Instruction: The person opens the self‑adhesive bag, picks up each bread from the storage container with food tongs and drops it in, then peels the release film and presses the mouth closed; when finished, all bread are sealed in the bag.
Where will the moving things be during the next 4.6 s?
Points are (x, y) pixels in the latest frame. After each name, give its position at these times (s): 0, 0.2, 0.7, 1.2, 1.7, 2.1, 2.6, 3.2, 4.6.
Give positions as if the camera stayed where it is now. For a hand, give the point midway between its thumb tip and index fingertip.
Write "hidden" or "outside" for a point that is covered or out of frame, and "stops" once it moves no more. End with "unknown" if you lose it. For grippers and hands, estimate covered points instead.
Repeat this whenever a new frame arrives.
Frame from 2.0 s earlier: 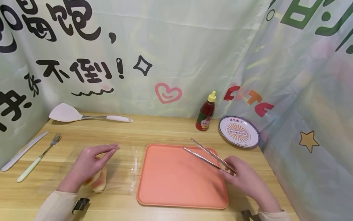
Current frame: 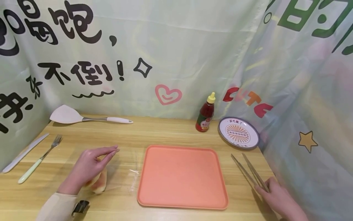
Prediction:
right hand: (262, 189) (261, 191) (261, 195) (252, 170) (197, 173) (163, 182) (129, 198) (115, 197) (117, 182)

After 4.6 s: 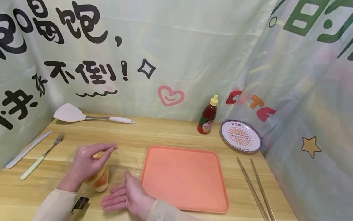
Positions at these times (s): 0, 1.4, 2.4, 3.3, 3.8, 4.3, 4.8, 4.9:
clear self-adhesive bag with bread: (105, 172) (108, 166) (141, 159) (174, 155) (171, 153) (170, 149) (167, 152) (168, 152)
left hand: (116, 149) (109, 143) (119, 141) (146, 156) (151, 138) (144, 136) (142, 131) (143, 130)
right hand: (119, 181) (125, 172) (160, 134) (187, 128) (192, 131) (203, 128) (208, 131) (210, 130)

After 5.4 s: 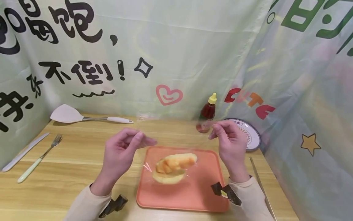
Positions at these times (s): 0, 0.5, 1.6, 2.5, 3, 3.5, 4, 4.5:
clear self-adhesive bag with bread: (176, 154) (179, 155) (175, 163) (169, 168) (168, 168) (167, 168) (167, 167) (166, 163)
thin translucent release film strip: hidden hidden hidden hidden hidden (169, 132) (173, 131) (181, 128)
left hand: (147, 136) (151, 140) (165, 139) (167, 139) (168, 140) (168, 139) (165, 138) (161, 139)
right hand: (216, 127) (218, 131) (227, 125) (169, 135) (173, 134) (174, 132) (178, 128) (190, 123)

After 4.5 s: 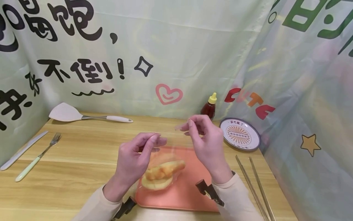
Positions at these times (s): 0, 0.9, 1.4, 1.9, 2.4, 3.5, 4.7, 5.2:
clear self-adhesive bag with bread: (166, 163) (165, 160) (166, 158) (164, 157) (165, 157) (163, 157) (159, 161) (159, 162)
thin translucent release film strip: (181, 128) (195, 123) (206, 121) (217, 120) (224, 122) (234, 125) (232, 150) hidden
left hand: (161, 139) (153, 136) (150, 133) (146, 132) (144, 133) (142, 132) (145, 134) (146, 134)
right hand: (190, 123) (211, 118) (227, 115) (243, 113) (253, 114) (267, 117) (237, 149) (230, 153)

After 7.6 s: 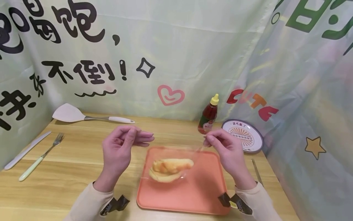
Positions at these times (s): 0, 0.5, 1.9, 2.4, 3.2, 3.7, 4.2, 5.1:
clear self-adhesive bag with bread: (172, 160) (179, 163) (181, 169) (179, 168) (180, 167) (181, 166) (174, 169) (167, 171)
left hand: (140, 131) (145, 134) (145, 142) (146, 140) (149, 141) (151, 140) (159, 139) (164, 144)
right hand: (210, 138) (217, 137) (223, 145) (223, 145) (221, 146) (223, 143) (218, 143) (172, 146)

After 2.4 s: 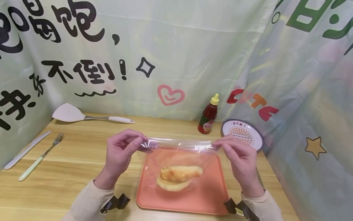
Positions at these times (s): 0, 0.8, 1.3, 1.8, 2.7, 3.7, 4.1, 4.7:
clear self-adhesive bag with bread: (179, 168) (179, 167) (180, 166) (173, 169) (166, 171) (165, 173) (166, 171) (168, 170)
left hand: (146, 140) (148, 141) (151, 139) (159, 139) (164, 144) (157, 144) (154, 142) (152, 140)
right hand: (223, 145) (220, 146) (223, 143) (218, 143) (171, 146) (181, 148) (189, 149) (199, 150)

